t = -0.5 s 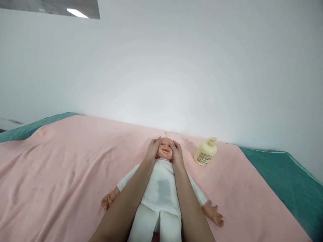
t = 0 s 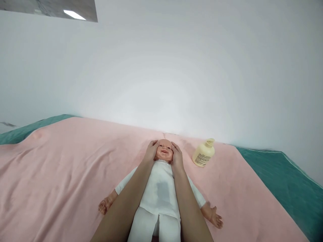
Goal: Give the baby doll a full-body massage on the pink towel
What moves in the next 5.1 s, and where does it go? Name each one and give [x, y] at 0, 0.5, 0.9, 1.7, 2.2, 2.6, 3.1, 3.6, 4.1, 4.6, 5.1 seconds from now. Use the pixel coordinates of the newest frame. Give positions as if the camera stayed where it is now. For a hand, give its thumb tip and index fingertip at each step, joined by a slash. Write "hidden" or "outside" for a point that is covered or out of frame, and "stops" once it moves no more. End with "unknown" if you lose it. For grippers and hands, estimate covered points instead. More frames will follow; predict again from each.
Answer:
left hand: [159, 140]/[159, 141] [163, 141]/[158, 141] [159, 140]/[159, 142] [161, 141]/[159, 141] [161, 139]/[159, 142] [162, 142]/[158, 141] [159, 139]/[158, 142] [162, 142]/[158, 141] [158, 140]/[158, 142] [159, 146]/[158, 143] [164, 157]/[157, 143]
right hand: [171, 145]/[171, 142] [168, 143]/[170, 142] [170, 145]/[170, 142] [171, 144]/[171, 142] [170, 143]/[171, 142] [169, 144]/[171, 143] [171, 144]/[170, 142] [169, 143]/[171, 143] [171, 146]/[171, 142] [172, 151]/[173, 145] [166, 157]/[173, 147]

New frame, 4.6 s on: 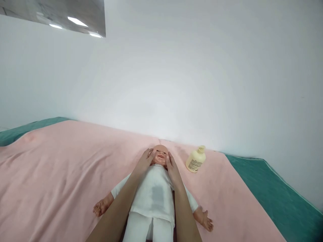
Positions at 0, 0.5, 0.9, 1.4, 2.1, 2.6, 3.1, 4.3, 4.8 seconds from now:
left hand: [155, 151]/[154, 149] [159, 162]/[153, 149] [155, 157]/[152, 148] [158, 161]/[153, 149] [155, 156]/[153, 149] [158, 160]/[153, 149] [154, 156]/[153, 148] [158, 160]/[154, 149] [154, 156]/[153, 149]
right hand: [167, 157]/[168, 151] [161, 162]/[168, 153] [165, 158]/[168, 153] [161, 161]/[168, 154] [168, 158]/[168, 155] [162, 160]/[168, 154] [165, 159]/[169, 154] [161, 160]/[169, 154] [166, 159]/[169, 155]

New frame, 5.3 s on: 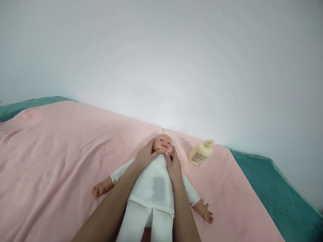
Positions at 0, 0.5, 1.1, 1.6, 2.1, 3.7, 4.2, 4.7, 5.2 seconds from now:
left hand: [161, 149]/[157, 138] [160, 148]/[156, 137] [161, 149]/[157, 138] [159, 146]/[156, 137] [156, 144]/[156, 137] [208, 137]/[208, 146] [210, 146]/[209, 141] unknown
right hand: [166, 150]/[173, 145] [170, 150]/[173, 145] [165, 150]/[172, 145] [168, 150]/[172, 145] [172, 149]/[173, 145] [212, 152]/[214, 141] [213, 150]/[214, 142] [180, 158]/[163, 144] [188, 161]/[161, 152]

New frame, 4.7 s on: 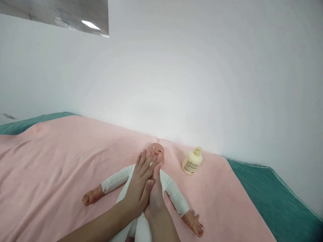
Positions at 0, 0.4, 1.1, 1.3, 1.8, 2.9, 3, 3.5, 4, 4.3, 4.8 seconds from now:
right hand: [161, 161]/[149, 150] [172, 166]/[148, 158] [141, 188]/[146, 169] [150, 184]/[156, 168] [170, 182]/[167, 168] [144, 186]/[142, 174] [149, 183]/[148, 171] [161, 183]/[163, 171] [161, 182]/[161, 173] [153, 189]/[151, 177] [144, 187]/[146, 171]

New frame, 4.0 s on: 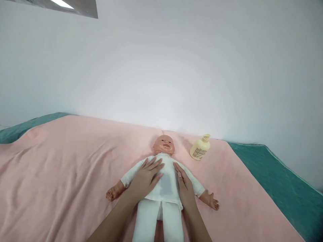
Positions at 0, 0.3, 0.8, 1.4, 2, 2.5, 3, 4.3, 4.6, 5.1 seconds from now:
left hand: [161, 174]/[165, 164] [148, 165]/[153, 157] [146, 165]/[151, 157] [168, 191]/[175, 186] [161, 173]/[164, 160] [145, 164]/[150, 157] [147, 163]/[149, 158] unknown
right hand: [179, 171]/[175, 163] [174, 178]/[168, 168] [163, 177]/[162, 163] [175, 173]/[174, 162] [176, 173]/[174, 162] [155, 202]/[146, 194] [165, 174]/[169, 159] [206, 202]/[210, 191] [209, 198]/[221, 187] [174, 201]/[173, 186]

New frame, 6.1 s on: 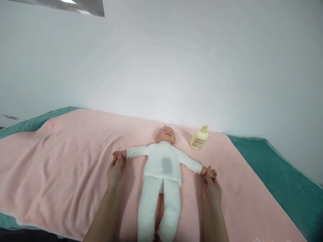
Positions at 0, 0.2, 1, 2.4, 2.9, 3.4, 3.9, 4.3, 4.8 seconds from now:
left hand: [120, 155]/[121, 152] [123, 154]/[123, 152] [159, 170]/[167, 167] [153, 167]/[156, 160] [160, 171]/[167, 168] [124, 154]/[124, 150] [122, 155]/[123, 151] [156, 170]/[161, 164] [159, 172]/[166, 168]
right hand: [209, 170]/[207, 167] [206, 168]/[209, 165] [173, 174]/[171, 167] [180, 172]/[183, 164] [174, 174]/[172, 168] [204, 167]/[208, 163] [204, 167]/[209, 163] [177, 173]/[178, 165] [175, 175]/[171, 168]

